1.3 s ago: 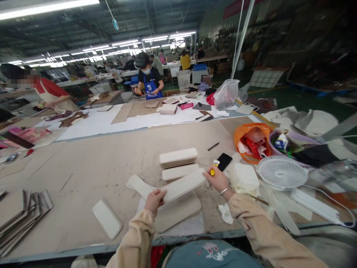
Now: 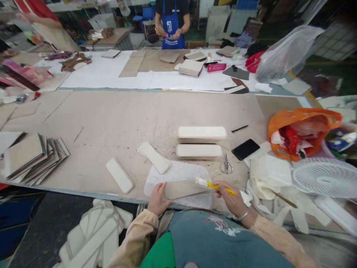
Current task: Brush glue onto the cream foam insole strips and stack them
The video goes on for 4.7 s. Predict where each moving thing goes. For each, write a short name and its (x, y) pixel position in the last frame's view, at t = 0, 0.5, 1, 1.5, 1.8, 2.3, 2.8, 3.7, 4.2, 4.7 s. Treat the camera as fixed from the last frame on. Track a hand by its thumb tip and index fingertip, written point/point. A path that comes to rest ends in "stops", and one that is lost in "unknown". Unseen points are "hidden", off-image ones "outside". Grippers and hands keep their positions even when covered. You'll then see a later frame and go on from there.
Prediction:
yellow-handled glue brush: (215, 187) (183, 190) (194, 187) (220, 185) (193, 193) (192, 194) (223, 189) (208, 193) (220, 191) (234, 190)
right hand: (220, 186)/(214, 185) (182, 191)/(181, 192) (192, 187)/(191, 189) (219, 184)/(217, 185) (193, 193)/(191, 194) (190, 195)/(188, 195) (221, 190)/(219, 189) (210, 192)/(207, 193) (219, 192)/(216, 192) (234, 190)/(231, 187)

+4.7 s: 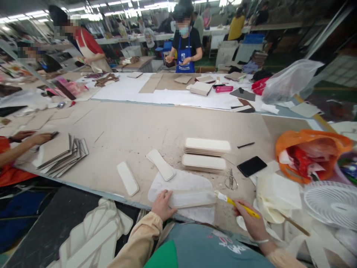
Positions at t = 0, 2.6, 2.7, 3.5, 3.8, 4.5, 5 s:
yellow-handled glue brush: (237, 205) (263, 211) (257, 208) (233, 205) (224, 193) stops
cream foam insole strip: hidden (184, 178) (206, 202) (201, 211) (193, 198) stops
left hand: (174, 210)/(172, 192) (185, 193)/(180, 190) (197, 210)/(192, 204) (182, 214)/(179, 219) (176, 203)/(173, 207) stops
right hand: (237, 204)/(234, 202) (256, 211)/(252, 209) (252, 212)/(252, 211) (226, 207)/(230, 208) (217, 194)/(221, 196) stops

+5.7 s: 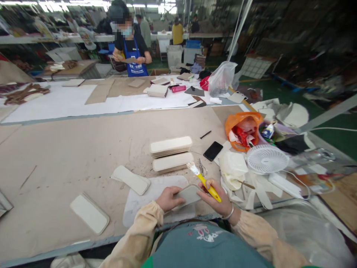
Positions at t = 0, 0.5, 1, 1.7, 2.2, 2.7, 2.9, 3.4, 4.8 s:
yellow-handled glue brush: (205, 184) (233, 164) (243, 164) (252, 161) (239, 166) (211, 162) (203, 156) (198, 155) (168, 204)
cream foam insole strip: (187, 197) (210, 191) (224, 201) (228, 196) (214, 198) (183, 171) (176, 162) (173, 159) (172, 162)
left hand: (185, 201)/(184, 194) (209, 192)/(204, 188) (215, 193)/(215, 194) (215, 220)/(212, 209) (199, 215)/(198, 206) (165, 174)/(160, 178) (159, 163)/(155, 169) (156, 161)/(153, 164) (155, 219)/(151, 204)
right hand: (200, 193)/(208, 190) (224, 171)/(232, 169) (235, 169)/(242, 169) (244, 165)/(250, 164) (232, 169)/(238, 170) (204, 163)/(209, 164) (196, 157)/(201, 158) (192, 155)/(196, 157) (166, 205)/(166, 209)

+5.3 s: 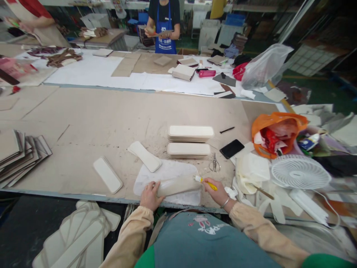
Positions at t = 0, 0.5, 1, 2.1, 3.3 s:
yellow-handled glue brush: (208, 183) (180, 189) (202, 185) (175, 193) (200, 187)
right hand: (203, 183)/(201, 185) (179, 190)/(178, 193) (200, 186)/(198, 186) (174, 194)/(172, 196) (198, 189)/(196, 188)

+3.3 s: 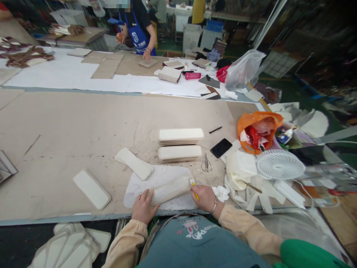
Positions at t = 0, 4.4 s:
yellow-handled glue brush: (195, 191) (227, 196)
left hand: (155, 204)/(152, 191) (178, 215)/(176, 210)
right hand: (192, 193)/(191, 192) (222, 201)/(223, 200)

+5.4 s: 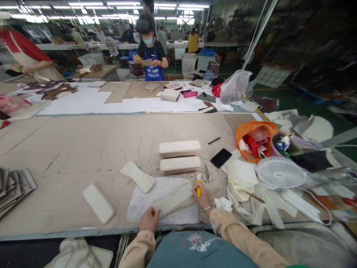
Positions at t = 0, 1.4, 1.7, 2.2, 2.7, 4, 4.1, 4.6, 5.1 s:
yellow-handled glue brush: (199, 188) (208, 193) (225, 185) (240, 181) (250, 167) (240, 161) (239, 161) (218, 166) (207, 159)
cream foam insole strip: (174, 199) (188, 199) (203, 197) (218, 199) (225, 203) (215, 194) (211, 190) (188, 173) (180, 162)
left hand: (157, 209)/(155, 217) (184, 204)/(182, 189) (201, 193)/(197, 198) (215, 194)/(211, 199) (219, 197)/(224, 203) (211, 221)/(208, 217) (204, 215)/(201, 211) (171, 175)/(164, 181) (165, 161)/(160, 165)
right hand: (194, 190)/(196, 190) (202, 200)/(208, 198) (217, 192)/(224, 190) (230, 186)/(239, 184) (240, 174)/(248, 172) (234, 164)/(240, 165) (232, 164)/(238, 165) (211, 166)/(216, 168) (199, 160)/(204, 162)

